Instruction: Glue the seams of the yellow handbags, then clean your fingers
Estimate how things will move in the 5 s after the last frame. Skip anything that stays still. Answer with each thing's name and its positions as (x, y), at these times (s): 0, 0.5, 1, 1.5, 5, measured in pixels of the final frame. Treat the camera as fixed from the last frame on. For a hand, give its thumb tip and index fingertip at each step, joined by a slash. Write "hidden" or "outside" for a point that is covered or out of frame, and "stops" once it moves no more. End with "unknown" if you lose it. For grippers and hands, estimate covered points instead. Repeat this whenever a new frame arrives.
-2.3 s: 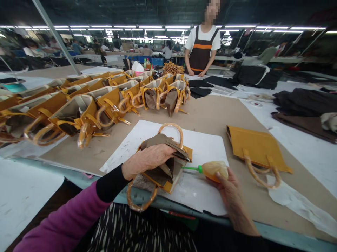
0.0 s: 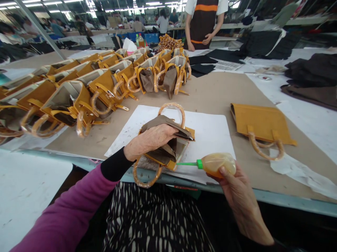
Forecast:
yellow handbag with brown lining: (164, 145) (164, 145) (166, 144) (165, 142) (192, 136)
glue bottle with green nozzle: (217, 165) (215, 167) (216, 163) (214, 151) (324, 179)
left hand: (173, 137)/(178, 136) (174, 136)/(178, 136) (173, 136)/(180, 136) (175, 133)/(181, 132) (204, 137)/(195, 140)
right hand: (221, 165)/(220, 157) (219, 166)/(217, 158) (218, 164)/(223, 155) (212, 153)/(222, 146) outside/(314, 167)

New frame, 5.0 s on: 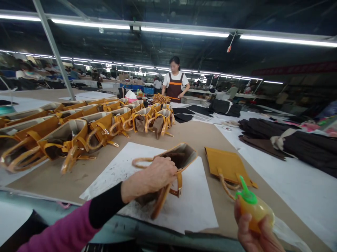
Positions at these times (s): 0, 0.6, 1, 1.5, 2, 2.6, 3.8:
yellow handbag with brown lining: (168, 174) (168, 171) (171, 171) (168, 166) (170, 162) (170, 166) (172, 164)
glue bottle with green nozzle: (254, 210) (213, 151) (203, 147) (201, 143) (202, 140) (201, 139) (199, 138)
left hand: (176, 175)/(171, 177) (161, 177)/(169, 166) (175, 167)/(180, 169) (161, 152)/(154, 157) (163, 150)/(154, 140) (158, 155)/(157, 153) (168, 149)/(163, 144)
right hand: (262, 217)/(252, 202) (217, 153)/(210, 144) (205, 147)/(202, 141) (201, 140)/(202, 138) (204, 139)/(202, 136) (204, 139)/(201, 134) (199, 135)/(201, 135)

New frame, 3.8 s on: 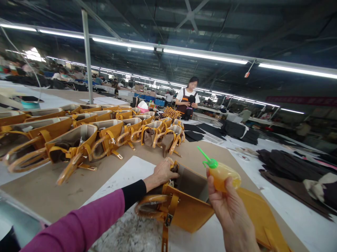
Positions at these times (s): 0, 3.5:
yellow handbag with brown lining: (182, 200) (153, 239)
left hand: (179, 177)/(173, 169) (183, 202)/(188, 204)

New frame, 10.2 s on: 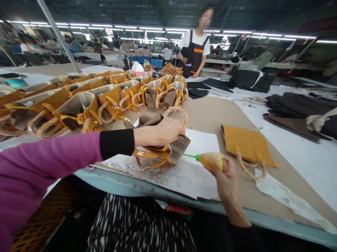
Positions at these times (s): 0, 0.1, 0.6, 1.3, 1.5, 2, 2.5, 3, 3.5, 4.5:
yellow handbag with brown lining: (160, 143) (159, 142) (157, 145) (154, 150) (153, 150) (153, 149) (154, 149) (153, 150) (152, 152) (153, 153)
glue bottle with green nozzle: (212, 161) (211, 160) (207, 159) (207, 163) (204, 165) (205, 161) (202, 166) (205, 166) (205, 169) (202, 174)
left hand: (174, 135)/(175, 138) (175, 135)/(175, 138) (172, 141)/(171, 143) (165, 146)/(167, 150) (164, 147)/(168, 150) (167, 144)/(167, 147) (170, 146)/(168, 147) (168, 146)/(168, 148) (164, 148)/(166, 151) (164, 148)/(167, 151)
right hand: (213, 162)/(220, 158) (210, 160)/(218, 153) (206, 161)/(213, 154) (207, 164)/(213, 157) (204, 164)/(210, 158) (203, 163)/(212, 156) (201, 169)/(205, 161) (204, 167)/(212, 161) (205, 169)/(213, 162) (202, 174)/(206, 166)

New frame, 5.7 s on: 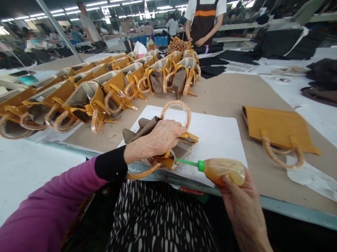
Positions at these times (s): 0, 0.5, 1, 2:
glue bottle with green nozzle: (223, 172) (222, 171) (220, 176) (215, 164)
right hand: (224, 172)/(227, 161) (222, 170)/(227, 160) (221, 179)/(230, 167) (218, 169)/(221, 158)

